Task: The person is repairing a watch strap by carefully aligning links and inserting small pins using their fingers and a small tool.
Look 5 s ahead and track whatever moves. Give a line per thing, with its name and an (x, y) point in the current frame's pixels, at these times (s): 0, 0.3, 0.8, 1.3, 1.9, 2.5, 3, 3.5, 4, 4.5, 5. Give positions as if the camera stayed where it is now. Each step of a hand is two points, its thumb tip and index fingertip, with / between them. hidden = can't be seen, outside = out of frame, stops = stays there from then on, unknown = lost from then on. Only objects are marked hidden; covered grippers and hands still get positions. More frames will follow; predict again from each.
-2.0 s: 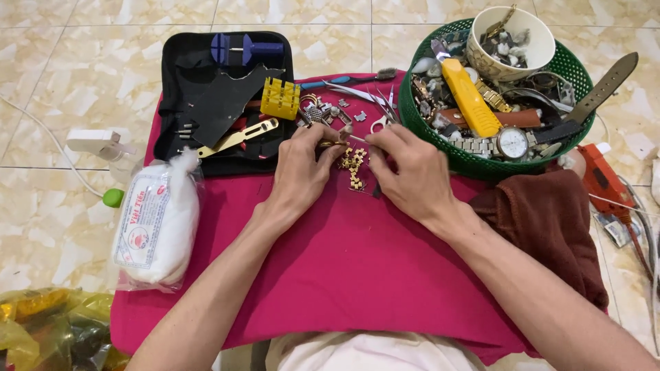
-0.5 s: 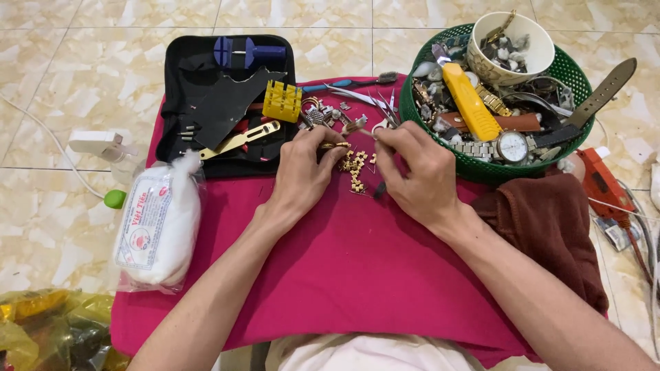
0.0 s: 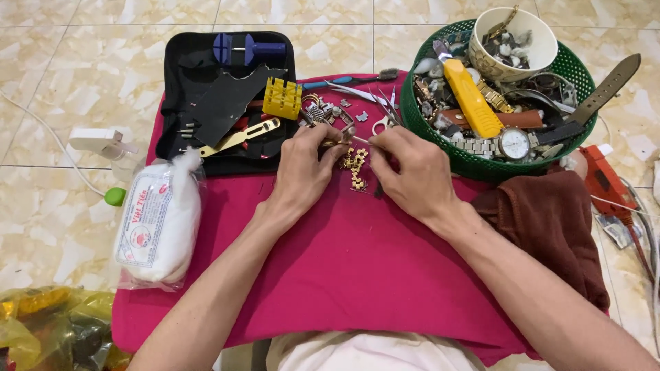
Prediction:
small watchmaker's hammer: (362, 140) (372, 131) (362, 140) (367, 130) (369, 134) (365, 139) (369, 136) (361, 139) (369, 132) (363, 140) (367, 135)
right hand: (374, 146)/(373, 144) (385, 135)/(380, 135) (372, 147)/(370, 145) (376, 137)/(371, 136) (373, 144)/(370, 143) (373, 147)/(373, 147) (379, 144)/(376, 144) (367, 146)/(371, 145) (382, 137)/(381, 140) (373, 149)/(375, 146) (376, 143)/(375, 142)

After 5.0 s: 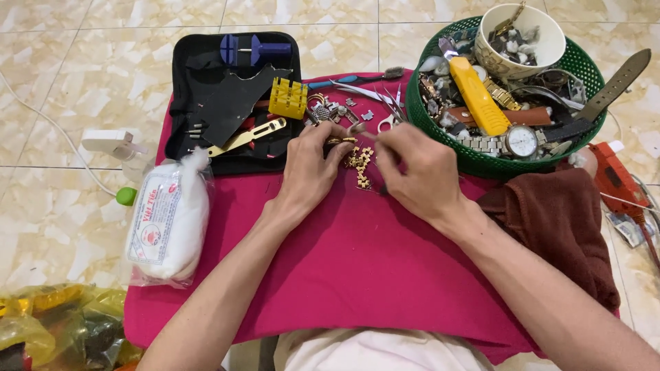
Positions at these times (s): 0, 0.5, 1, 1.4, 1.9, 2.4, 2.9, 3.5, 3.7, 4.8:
gold watch case: (338, 141) (339, 141) (337, 145) (337, 144) (325, 139) (325, 142) (331, 145) (339, 155) (341, 152) (355, 151)
small watchmaker's hammer: (369, 135) (371, 136) (363, 145) (365, 142) (378, 121) (375, 128) (365, 126) stops
left hand: (349, 145)/(349, 138) (349, 147)/(350, 138) (349, 149)/(351, 141) (349, 148)/(349, 142) (346, 134)/(347, 116) (347, 140)/(348, 120) (348, 150)/(348, 130) (357, 158)/(349, 154) (354, 153)/(349, 150) (367, 161)/(357, 122)
right hand: (378, 143)/(377, 143) (382, 143)/(381, 143) (372, 153)/(375, 154) (374, 151)/(375, 149) (400, 135)/(385, 123) (384, 138)/(376, 125) (365, 142)/(363, 130) (364, 143)/(361, 137) (366, 142)/(361, 136) (370, 137)/(360, 122)

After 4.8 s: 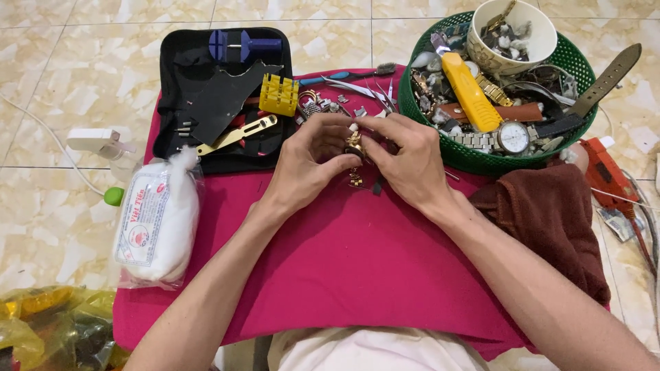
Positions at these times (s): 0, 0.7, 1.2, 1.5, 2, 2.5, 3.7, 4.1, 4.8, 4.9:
gold watch case: (351, 150) (342, 148) (309, 137) stops
gold link watch strap: (355, 170) (355, 166) (346, 172) (344, 175) stops
left hand: (363, 160)/(353, 121) (348, 156)/(338, 135) (325, 133)/(325, 123) stops
right hand: (366, 137)/(356, 122) (367, 143)/(356, 131) (363, 165)/(351, 165) (358, 170)/(345, 169) (348, 175)/(340, 157) (360, 155)/(354, 149) (350, 171)/(336, 166) (350, 170)/(345, 168) (349, 158)/(348, 154) (349, 159)/(348, 155)

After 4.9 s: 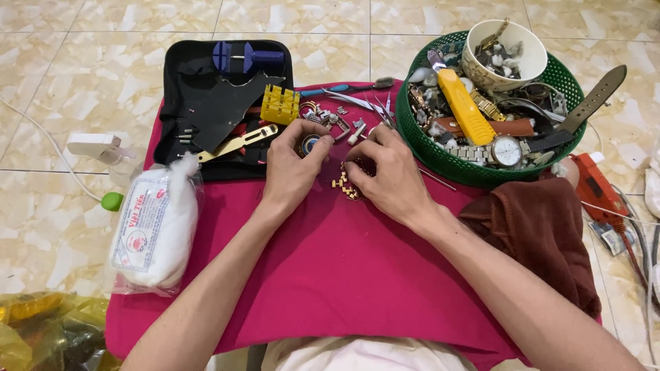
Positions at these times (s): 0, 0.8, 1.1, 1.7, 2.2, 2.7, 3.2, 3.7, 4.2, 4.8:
gold watch case: (311, 144) (312, 144) (313, 144) (321, 147) (330, 148) stops
left hand: (326, 140)/(328, 134) (327, 140)/(329, 135) (327, 140)/(329, 133) (336, 151)/(337, 135) (345, 155)/(345, 139) (349, 158)/(352, 141) (351, 160)/(351, 144) (345, 156)/(344, 142) (344, 165)/(346, 144) (350, 160)/(353, 149)
right hand: (350, 166)/(349, 161) (354, 174)/(350, 172) (348, 171)/(344, 162) (361, 150)/(354, 145) (366, 148)/(366, 137) (363, 149)/(364, 138) (363, 149)/(362, 140) (360, 160)/(354, 144) (359, 155)/(352, 144) (362, 157)/(360, 149)

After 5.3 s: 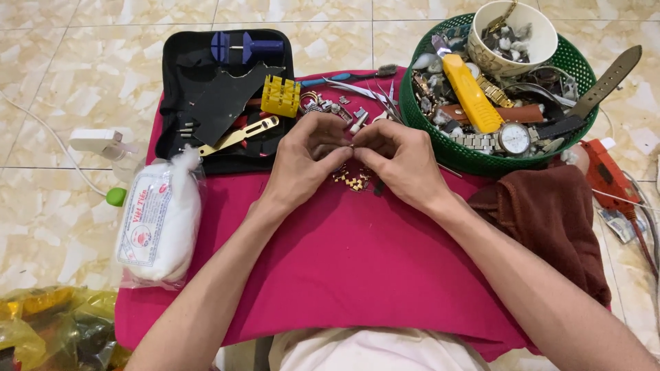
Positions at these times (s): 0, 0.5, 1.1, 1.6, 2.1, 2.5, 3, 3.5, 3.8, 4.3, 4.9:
left hand: (349, 153)/(346, 125) (352, 159)/(351, 140) (353, 153)/(354, 140) (345, 155)/(339, 140) (348, 150)/(345, 137) (347, 147)/(351, 140) (347, 148)/(353, 141) (347, 146)/(351, 142) (349, 148)/(347, 144) stops
right hand: (362, 154)/(354, 141) (362, 150)/(353, 140) (364, 149)/(354, 140) (365, 149)/(356, 140) (367, 144)/(358, 133) (367, 144)/(356, 133) (365, 148)/(356, 139) (362, 151)/(352, 141) (379, 134)/(376, 130) stops

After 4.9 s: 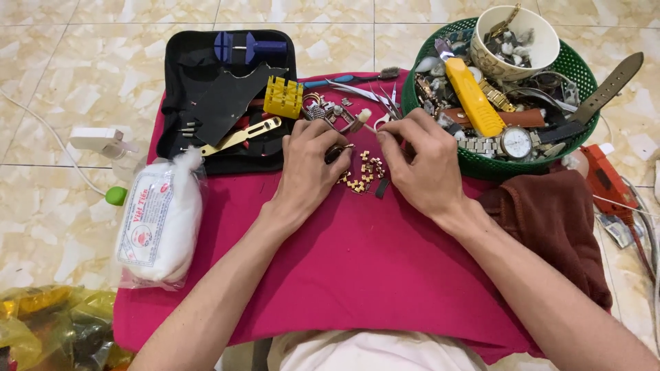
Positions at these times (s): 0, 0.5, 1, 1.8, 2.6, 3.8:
right hand: (383, 131)/(379, 132) (379, 136)/(377, 138) (387, 124)/(383, 127) (389, 126)/(380, 134) (382, 134)/(374, 141) (379, 138)/(375, 146)

